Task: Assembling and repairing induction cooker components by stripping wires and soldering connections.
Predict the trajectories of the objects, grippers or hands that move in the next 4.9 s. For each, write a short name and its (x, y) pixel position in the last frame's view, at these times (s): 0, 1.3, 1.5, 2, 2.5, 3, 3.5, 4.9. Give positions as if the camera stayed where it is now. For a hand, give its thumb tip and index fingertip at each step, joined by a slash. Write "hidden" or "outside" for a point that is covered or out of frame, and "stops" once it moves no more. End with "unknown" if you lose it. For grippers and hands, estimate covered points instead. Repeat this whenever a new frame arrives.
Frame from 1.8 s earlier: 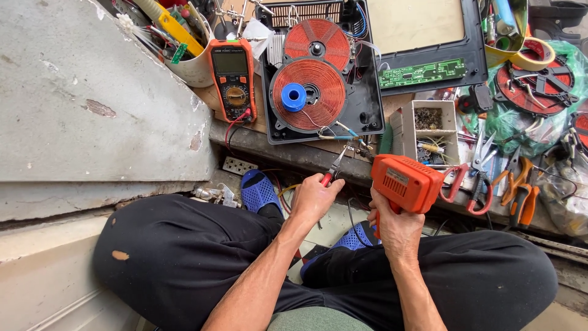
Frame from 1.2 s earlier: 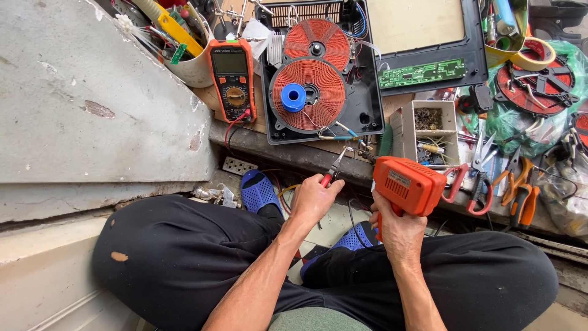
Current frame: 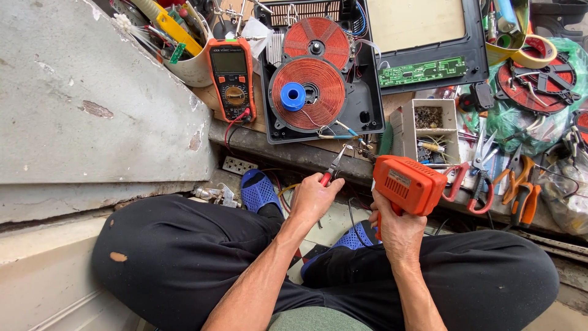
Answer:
orange soldering gun: (408, 184) (405, 186) (405, 186) (406, 185) (407, 184) (407, 184) (407, 185) (487, 150)
red-handled needle-nose pliers: (330, 173) (329, 172) (329, 173) (329, 173) (331, 174) (331, 173) (330, 174) (337, 162)
left hand: (343, 185)/(332, 194) (342, 185)/(331, 194) (342, 186)/(332, 194) (342, 186)/(331, 194) (343, 187)/(332, 195) (343, 186)/(332, 195) (342, 186)/(331, 195) (353, 167)/(340, 178)
right hand: (378, 190)/(376, 201) (374, 190)/(372, 202) (374, 191)/(372, 203) (374, 192)/(376, 199) (376, 191)/(376, 196) (376, 191)/(376, 198) (375, 191)/(375, 200) (451, 156)/(447, 170)

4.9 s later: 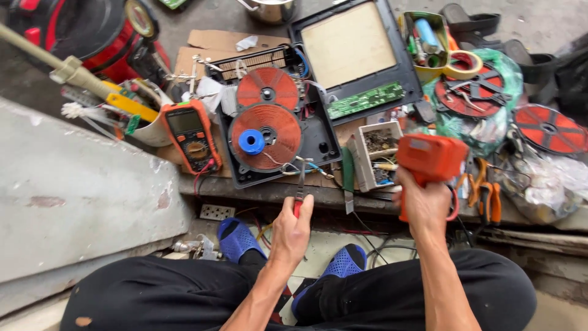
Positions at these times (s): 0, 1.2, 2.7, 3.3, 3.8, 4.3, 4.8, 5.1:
orange soldering gun: (430, 160) (395, 241) (369, 228) (375, 229) (378, 227) (385, 222) stops
red-handled needle-nose pliers: (299, 197) (288, 215) (284, 213) (293, 207) (295, 206) (307, 191) stops
left hand: (312, 200)/(307, 210) (301, 207)/(284, 224) (300, 213)/(294, 214) (304, 210)/(303, 211) (306, 209)/(304, 208) (316, 196)/(314, 197) stops
right hand: (400, 171)/(401, 184) (356, 252)/(359, 243) (346, 242)/(348, 234) (353, 240)/(354, 234) (354, 238)/(356, 231) (360, 231)/(362, 223) stops

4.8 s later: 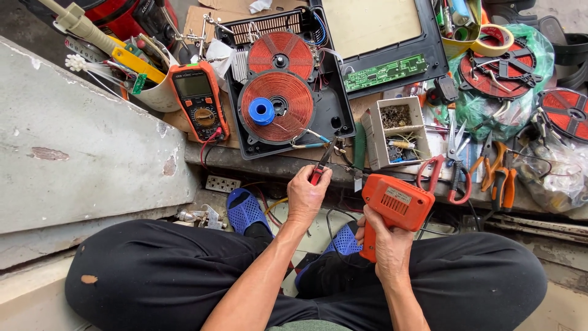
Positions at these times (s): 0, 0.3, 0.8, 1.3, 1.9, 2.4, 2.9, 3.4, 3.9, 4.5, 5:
orange soldering gun: (397, 203) (396, 203) (394, 203) (423, 193) (405, 201) (407, 202) (402, 201) (407, 200) (402, 195) (394, 191) (390, 190)
red-handled needle-nose pliers: (320, 168) (320, 168) (321, 168) (319, 175) (309, 175) (309, 175) (309, 175) (311, 176) (308, 178) stops
left hand: (329, 173)/(325, 175) (330, 173)/(326, 175) (331, 173)/(326, 175) (328, 177)/(320, 186) (319, 173)/(306, 187) (320, 172)/(306, 187) (321, 173)/(307, 187) (323, 174)/(309, 190) (319, 187)/(313, 205) stops
right hand: (369, 211)/(371, 205) (368, 210)/(371, 204) (367, 210)/(369, 205) (385, 198)/(393, 188) (366, 208)/(373, 197) (367, 210)/(375, 196) (362, 210)/(370, 198) (367, 208)/(376, 194) (367, 203)/(375, 190) (361, 202)/(369, 191) (357, 201)/(364, 191)

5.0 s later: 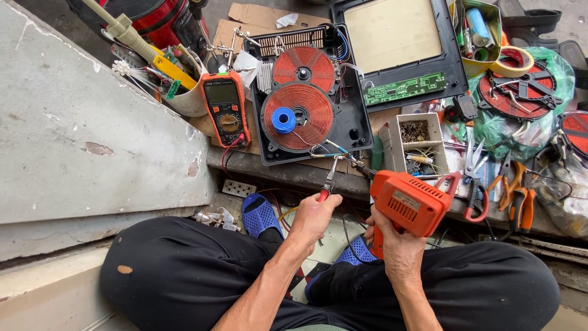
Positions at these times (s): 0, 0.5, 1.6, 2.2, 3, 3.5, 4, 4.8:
orange soldering gun: (409, 202) (409, 201) (407, 201) (403, 201) (473, 188) (534, 171) (494, 189) (483, 185)
red-handled needle-nose pliers: (326, 188) (326, 187) (326, 187) (326, 187) (318, 191) (319, 185) (304, 196) (325, 200)
small metal wire terminal: (339, 157) (339, 158) (338, 159) (339, 158) (333, 159) (334, 153) (315, 164) (319, 162)
left hand: (336, 197)/(334, 210) (336, 196)/(330, 209) (335, 197)/(332, 211) (335, 196)/(331, 209) (330, 198)/(331, 208) (331, 194)/(326, 208) (315, 203)/(312, 217) (333, 197)/(342, 221)
right hand: (376, 211)/(383, 202) (375, 211)/(382, 202) (375, 210)/(380, 204) (372, 211)/(376, 204) (443, 196)/(438, 190) (526, 171)/(500, 179) (483, 185)/(465, 190) (399, 255)/(406, 234)

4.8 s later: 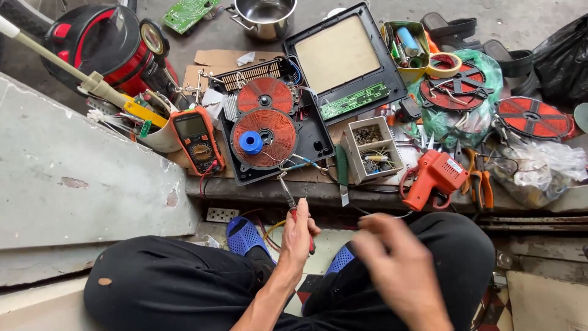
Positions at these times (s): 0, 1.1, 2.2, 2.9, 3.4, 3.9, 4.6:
red-handled needle-nose pliers: (293, 208) (327, 212) (357, 218) (349, 204) (349, 203) (344, 206) (344, 212)
small metal wire terminal: (283, 174) (316, 176) (348, 181) (326, 179) (326, 177) (331, 171) (335, 176)
left hand: (299, 203)/(313, 225) (330, 220)/(336, 221) (316, 167)/(318, 168) (314, 170)/(312, 173) (311, 165)/(313, 171) (338, 211)/(350, 207) (336, 206)/(335, 205)
right hand: (358, 245)/(365, 226) (330, 235)/(328, 237) (351, 233)/(351, 242) (345, 218)/(360, 213) (346, 216)/(351, 231) (358, 214)/(341, 231) (331, 214)/(332, 231)

